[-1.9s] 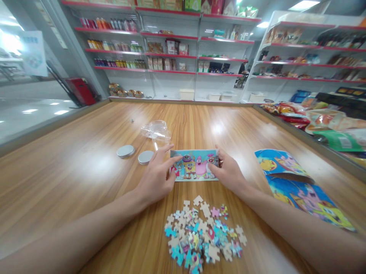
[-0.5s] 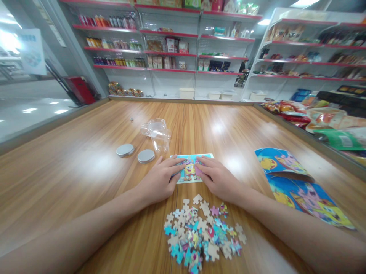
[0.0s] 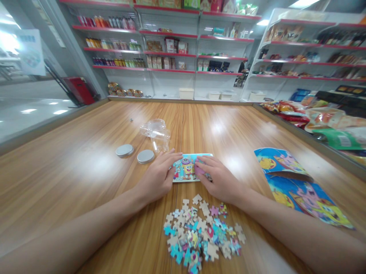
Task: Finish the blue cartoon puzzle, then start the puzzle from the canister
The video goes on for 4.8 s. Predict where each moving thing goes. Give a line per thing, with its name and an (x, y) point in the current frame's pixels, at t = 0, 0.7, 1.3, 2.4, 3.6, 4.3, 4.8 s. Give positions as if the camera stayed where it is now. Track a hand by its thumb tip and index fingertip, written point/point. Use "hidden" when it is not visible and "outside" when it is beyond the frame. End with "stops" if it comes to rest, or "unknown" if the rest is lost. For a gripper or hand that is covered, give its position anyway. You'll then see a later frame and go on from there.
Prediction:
cartoon puzzle reference card: (192, 167) (191, 167) (193, 164) (192, 157) stops
left hand: (175, 167)/(185, 157) (173, 191)/(164, 204) (175, 182)/(181, 190) (175, 172)/(182, 174) (189, 207)/(188, 203) (189, 212)/(189, 203) (188, 209)/(189, 202)
right hand: (199, 173)/(192, 169) (210, 181)/(201, 185) (199, 185)/(193, 187) (201, 177)/(193, 174) (201, 203)/(197, 200) (198, 195)/(197, 195) (209, 215)/(199, 204)

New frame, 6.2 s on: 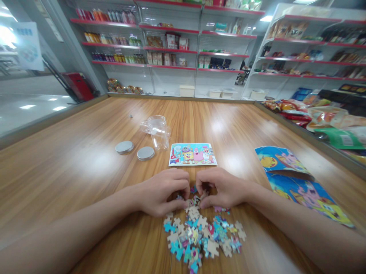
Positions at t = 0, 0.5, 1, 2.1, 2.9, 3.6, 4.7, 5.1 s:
left hand: (188, 206)/(186, 201) (188, 209)/(189, 199) (188, 205)/(190, 198) (189, 201)/(190, 197) (186, 188)/(184, 195) (182, 182)/(195, 179) (188, 200)/(185, 194) (187, 222)/(188, 203)
right hand: (200, 211)/(202, 195) (198, 203)/(202, 198) (201, 212)/(203, 204) (197, 186)/(197, 190) (195, 192)/(188, 186) (197, 194)/(192, 190) (218, 206)/(208, 214) (198, 209)/(194, 203)

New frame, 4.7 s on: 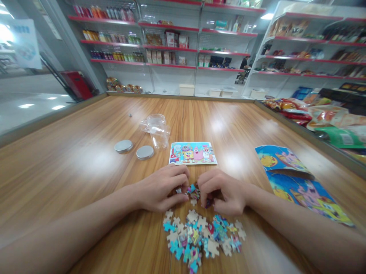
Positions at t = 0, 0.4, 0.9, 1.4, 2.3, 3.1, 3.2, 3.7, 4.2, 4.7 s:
left hand: (188, 199)/(185, 193) (186, 221)/(188, 202) (184, 205)/(184, 202) (177, 186)/(184, 189) (182, 196)/(190, 199) stops
right hand: (218, 205)/(208, 213) (198, 208)/(193, 202) (194, 204)/(197, 201) (195, 194)/(196, 196) (201, 183)/(194, 184) (194, 211)/(197, 208) (193, 208)/(196, 204) (199, 203)/(190, 202) (197, 223)/(202, 221) (203, 244)/(198, 229)

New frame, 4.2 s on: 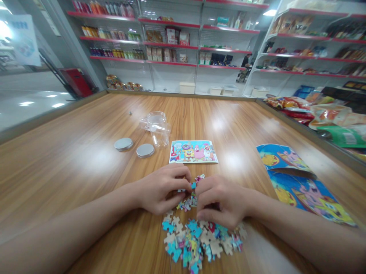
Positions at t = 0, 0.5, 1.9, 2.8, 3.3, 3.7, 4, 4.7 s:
right hand: (198, 222)/(203, 220) (204, 243)/(198, 228) (198, 227)/(197, 217) (200, 232)/(197, 214) (199, 229)/(201, 214) (201, 225)/(204, 213) (200, 208)/(205, 197) (195, 183)/(195, 183)

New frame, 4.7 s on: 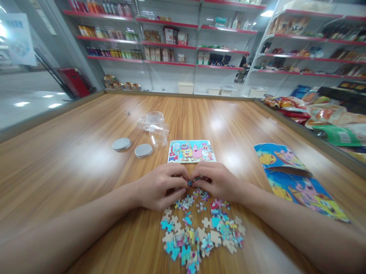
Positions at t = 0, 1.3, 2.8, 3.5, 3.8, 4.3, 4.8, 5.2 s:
right hand: (193, 183)/(193, 182) (200, 178)/(192, 176) (198, 181)/(193, 179) (200, 179)/(193, 181) (197, 184)/(193, 185) (196, 188)/(191, 187) (191, 223)/(187, 217) (193, 235)/(183, 230)

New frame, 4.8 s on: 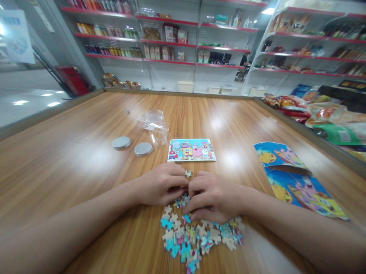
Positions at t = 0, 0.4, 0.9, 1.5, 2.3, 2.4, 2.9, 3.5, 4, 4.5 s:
right hand: (191, 221)/(187, 215) (192, 233)/(183, 227) (190, 225)/(183, 213) (187, 224)/(185, 211) (187, 217)/(180, 209) (187, 215)/(175, 212) (189, 217)/(173, 209) (188, 211)/(184, 208) (185, 214)/(192, 208) (189, 229)/(182, 226)

